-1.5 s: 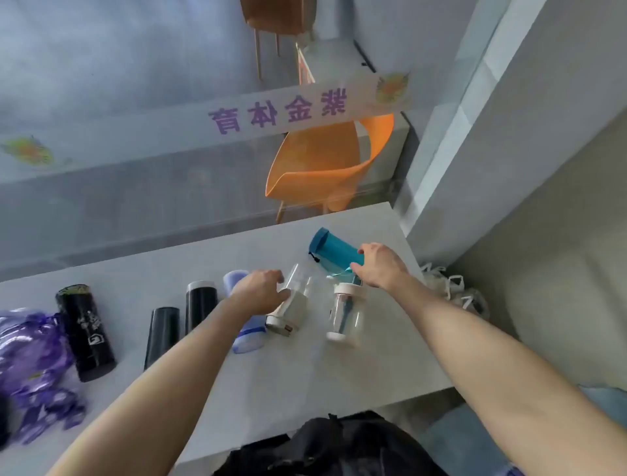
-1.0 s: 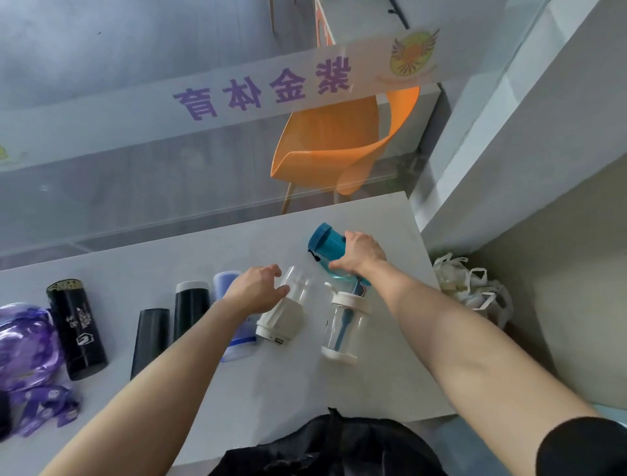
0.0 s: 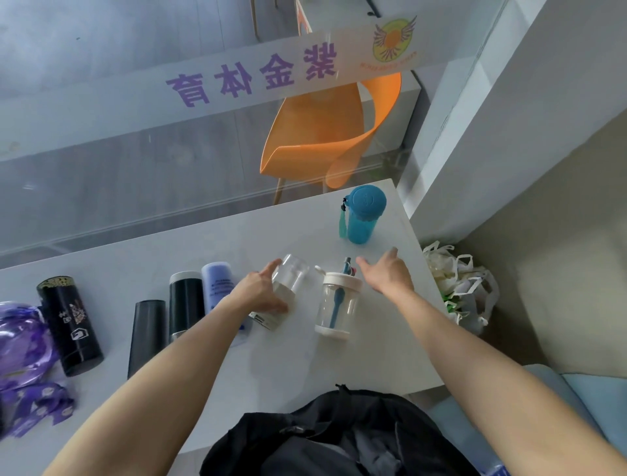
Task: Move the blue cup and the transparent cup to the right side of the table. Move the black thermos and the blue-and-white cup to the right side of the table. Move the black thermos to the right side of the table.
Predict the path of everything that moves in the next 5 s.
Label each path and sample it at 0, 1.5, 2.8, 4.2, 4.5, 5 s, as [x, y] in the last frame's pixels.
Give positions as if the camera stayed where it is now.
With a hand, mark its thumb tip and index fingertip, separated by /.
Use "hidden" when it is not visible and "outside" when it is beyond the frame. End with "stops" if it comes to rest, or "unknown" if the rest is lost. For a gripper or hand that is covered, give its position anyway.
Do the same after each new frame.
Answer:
transparent cup with beige lid: [280, 290] [328, 244] [321, 248] stops
clear straw cup with white lid: [338, 304] [386, 285] [379, 287] stops
blue-and-white cup: [220, 292] [220, 292] [246, 298] [309, 289] [326, 304] [326, 304]
black thermos with white and silver band: [186, 304] [186, 304] [189, 310] [256, 279] stops
dark gray thermos with black flip lid: [147, 336] [147, 336] [147, 336] [147, 336] [147, 336] [155, 346]
left hand: [286, 308]/[277, 258] [338, 270]/[327, 210] [202, 341]/[180, 337] [258, 302]/[244, 248] [163, 315]/[154, 294] [79, 374]/[72, 360]
right hand: [360, 256]/[390, 256] [362, 302]/[405, 283] [240, 326]/[275, 303] [275, 294]/[297, 277] [196, 324]/[205, 323] [157, 357]/[131, 345]

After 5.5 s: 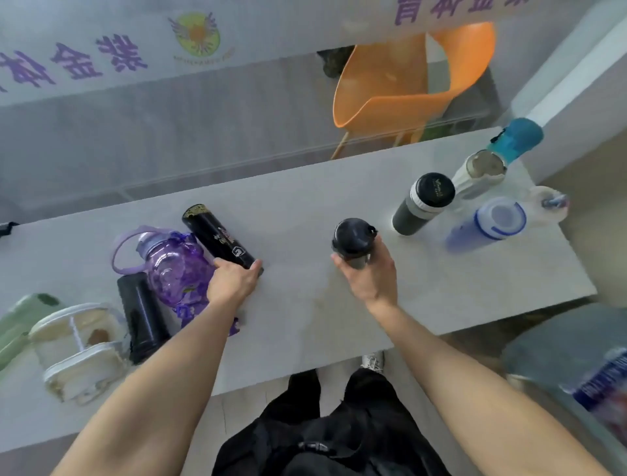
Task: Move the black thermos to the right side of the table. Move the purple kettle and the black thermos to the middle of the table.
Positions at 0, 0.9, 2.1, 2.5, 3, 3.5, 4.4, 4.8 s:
dark gray thermos with black flip lid: [354, 242] [415, 248] [427, 249] stops
black thermos with gold print: [220, 238] [343, 222] [361, 221] stops
purple kettle with strap: [176, 268] [176, 268] [176, 268] [173, 262] [209, 257] [251, 257] [279, 273] [265, 288]
smoky black bottle with wrist strap: [143, 316] [143, 316] [143, 316] [151, 316] [157, 305] [166, 281] [183, 297] [197, 267]
left hand: [259, 257]/[221, 268] [367, 224]/[345, 194] [149, 290]/[138, 286] [152, 301]/[128, 297] [165, 295]/[137, 280] [167, 269]/[158, 269] [176, 284]/[180, 298] [184, 253]/[176, 256]
right hand: [335, 254]/[359, 239] [399, 272]/[425, 255] [215, 300]/[238, 277] [137, 277]/[192, 239] [184, 259]/[218, 251] [233, 261]/[238, 258] [271, 314]/[291, 260] [241, 284]/[251, 246]

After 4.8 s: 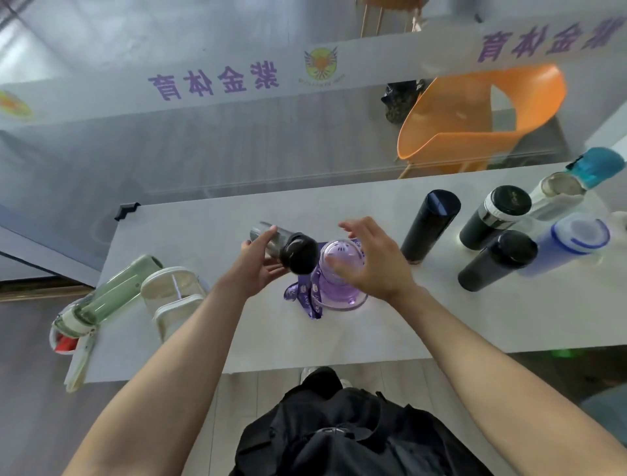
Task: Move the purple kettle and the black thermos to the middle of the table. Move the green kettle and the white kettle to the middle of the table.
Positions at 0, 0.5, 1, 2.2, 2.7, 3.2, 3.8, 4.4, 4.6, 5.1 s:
smoky black bottle with wrist strap: [285, 246] [345, 201] [354, 203] stops
clear kettle with white lid and handle: [174, 299] [174, 299] [174, 299] [163, 303] [168, 290] [196, 266] [231, 252] stops
green translucent bottle: [108, 296] [108, 296] [108, 296] [128, 291] [125, 288] [125, 247] [161, 222] [168, 218] [169, 225] [169, 225]
left hand: [280, 229]/[267, 237] [305, 227]/[301, 232] [290, 240]/[284, 235] [103, 324]/[95, 292] [91, 323]/[93, 295] [95, 252]/[80, 226] [139, 223]/[136, 184] [148, 224]/[134, 178] [138, 213]/[125, 173] [233, 240]/[237, 220]
right hand: [332, 254]/[343, 224] [336, 212]/[352, 180] [340, 204]/[361, 174] [157, 307]/[156, 279] [170, 266]/[171, 269] [217, 242]/[215, 264] [249, 246]/[245, 261] [244, 245]/[240, 275] [252, 253]/[253, 277] [291, 280]/[300, 266]

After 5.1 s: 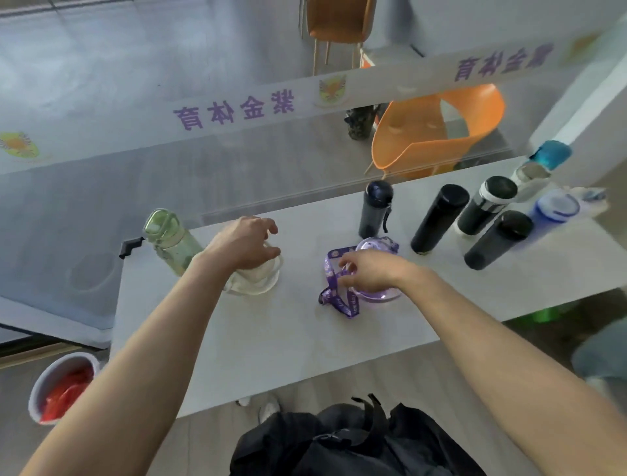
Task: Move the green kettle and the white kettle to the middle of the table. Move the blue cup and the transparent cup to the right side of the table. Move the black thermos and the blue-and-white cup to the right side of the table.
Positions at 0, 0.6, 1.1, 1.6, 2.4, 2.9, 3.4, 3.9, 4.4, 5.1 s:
teal blue bottle: [549, 156] [549, 156] [549, 156] [536, 162] [530, 152] [546, 143] [543, 148] stops
transparent cup with beige lid: [527, 181] [527, 181] [527, 181] [523, 180] [514, 150] stops
blue-and-white cup: [547, 216] [547, 216] [547, 216] [547, 216] [547, 216] [547, 216] [537, 210] [507, 166] [480, 156] [478, 157]
black thermos with white and silver band: [486, 205] [486, 205] [486, 205] [486, 205] [486, 205] [486, 205] [483, 204] [467, 182] [452, 167] [453, 167]
left hand: [280, 250]/[276, 233] [498, 192]/[496, 179] [544, 169]/[532, 152] [537, 193]/[510, 169] [527, 161]/[504, 141] [521, 156]/[496, 141] [510, 203]/[476, 182] [480, 188]/[461, 163] [462, 172]/[446, 150] [461, 176]/[446, 148]
right hand: [340, 278]/[340, 266] [542, 225]/[540, 217] [591, 167]/[592, 159] [536, 170]/[545, 138] [539, 152]/[546, 129] [564, 133]/[575, 122] [546, 219]/[522, 196] [513, 177]/[507, 149] [486, 160]/[482, 139] [483, 168]/[481, 136]

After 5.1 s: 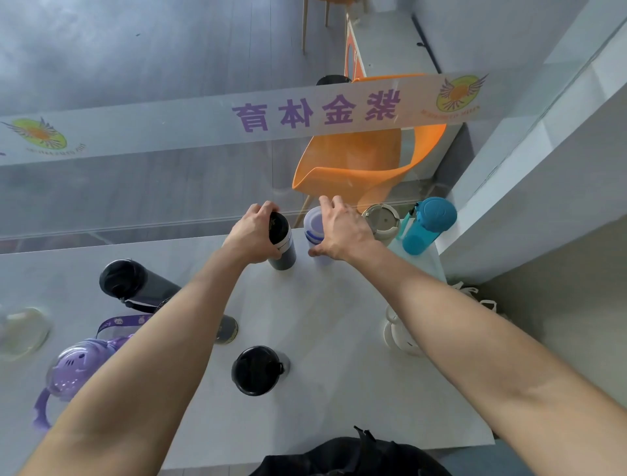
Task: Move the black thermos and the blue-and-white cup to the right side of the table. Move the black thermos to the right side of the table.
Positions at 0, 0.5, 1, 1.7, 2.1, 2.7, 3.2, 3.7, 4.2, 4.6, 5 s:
dark gray thermos with black flip lid: [260, 370] [260, 370] [260, 370] [260, 370] [260, 370] [260, 370] [251, 317] [222, 248] [219, 247] [199, 248] [199, 248]
black thermos with gold print: [223, 329] [223, 329] [180, 322] [119, 274] [132, 274] stops
smoky black bottle with wrist strap: [137, 285] [137, 285] [147, 284] [76, 280] [66, 285] stops
left hand: [282, 257]/[277, 211] [209, 254]/[198, 236] [148, 303]/[135, 259] [76, 292]/[69, 252] [78, 275]/[64, 235] [230, 359]/[261, 298] [252, 343]/[242, 303] [225, 260]/[217, 226] [218, 258]/[222, 218] [190, 256]/[187, 206] [110, 278]/[96, 222]
right hand: [307, 253]/[325, 203] [251, 274]/[260, 265] [169, 336]/[181, 294] [101, 281]/[117, 246] [125, 292]/[148, 245] [296, 303]/[310, 288] [296, 317]/[306, 301] [274, 296]/[285, 282] [265, 300]/[277, 288] [255, 318]/[268, 300] [183, 283]/[193, 266]

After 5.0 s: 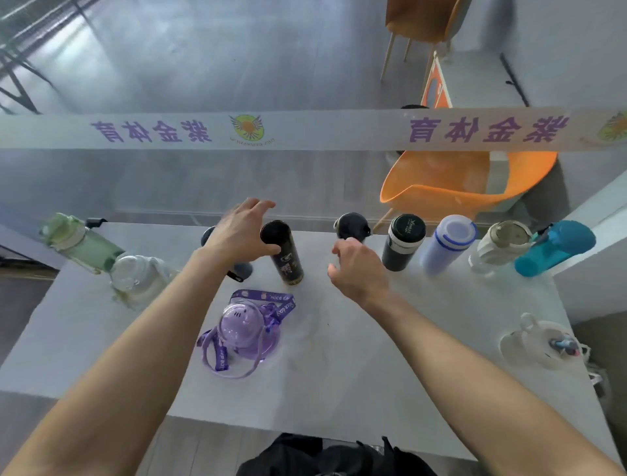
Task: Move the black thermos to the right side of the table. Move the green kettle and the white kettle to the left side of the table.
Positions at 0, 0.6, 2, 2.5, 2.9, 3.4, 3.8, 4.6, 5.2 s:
black thermos with gold print: [282, 252] [292, 241] [300, 227] stops
smoky black bottle with wrist strap: [227, 257] [227, 257] [230, 251] [260, 238] [259, 237] [258, 233] [251, 230] stops
green translucent bottle: [81, 243] [81, 243] [81, 243] [81, 243] [81, 243] [81, 243] [81, 243] [125, 243] [210, 222]
left hand: [283, 249]/[275, 202] [291, 244]/[296, 214] [230, 264]/[230, 231] [259, 247]/[266, 213] [257, 247]/[260, 213] [257, 245]/[256, 196] [188, 255]/[177, 214] [92, 246]/[89, 217] [184, 227]/[187, 192]
right hand: [330, 264]/[336, 252] [352, 242]/[351, 214] [266, 224]/[274, 208] [278, 271]/[288, 260] [281, 278]/[290, 266] [286, 286]/[297, 274] [227, 275]/[235, 266] [115, 283]/[148, 266] [207, 269]/[229, 257]

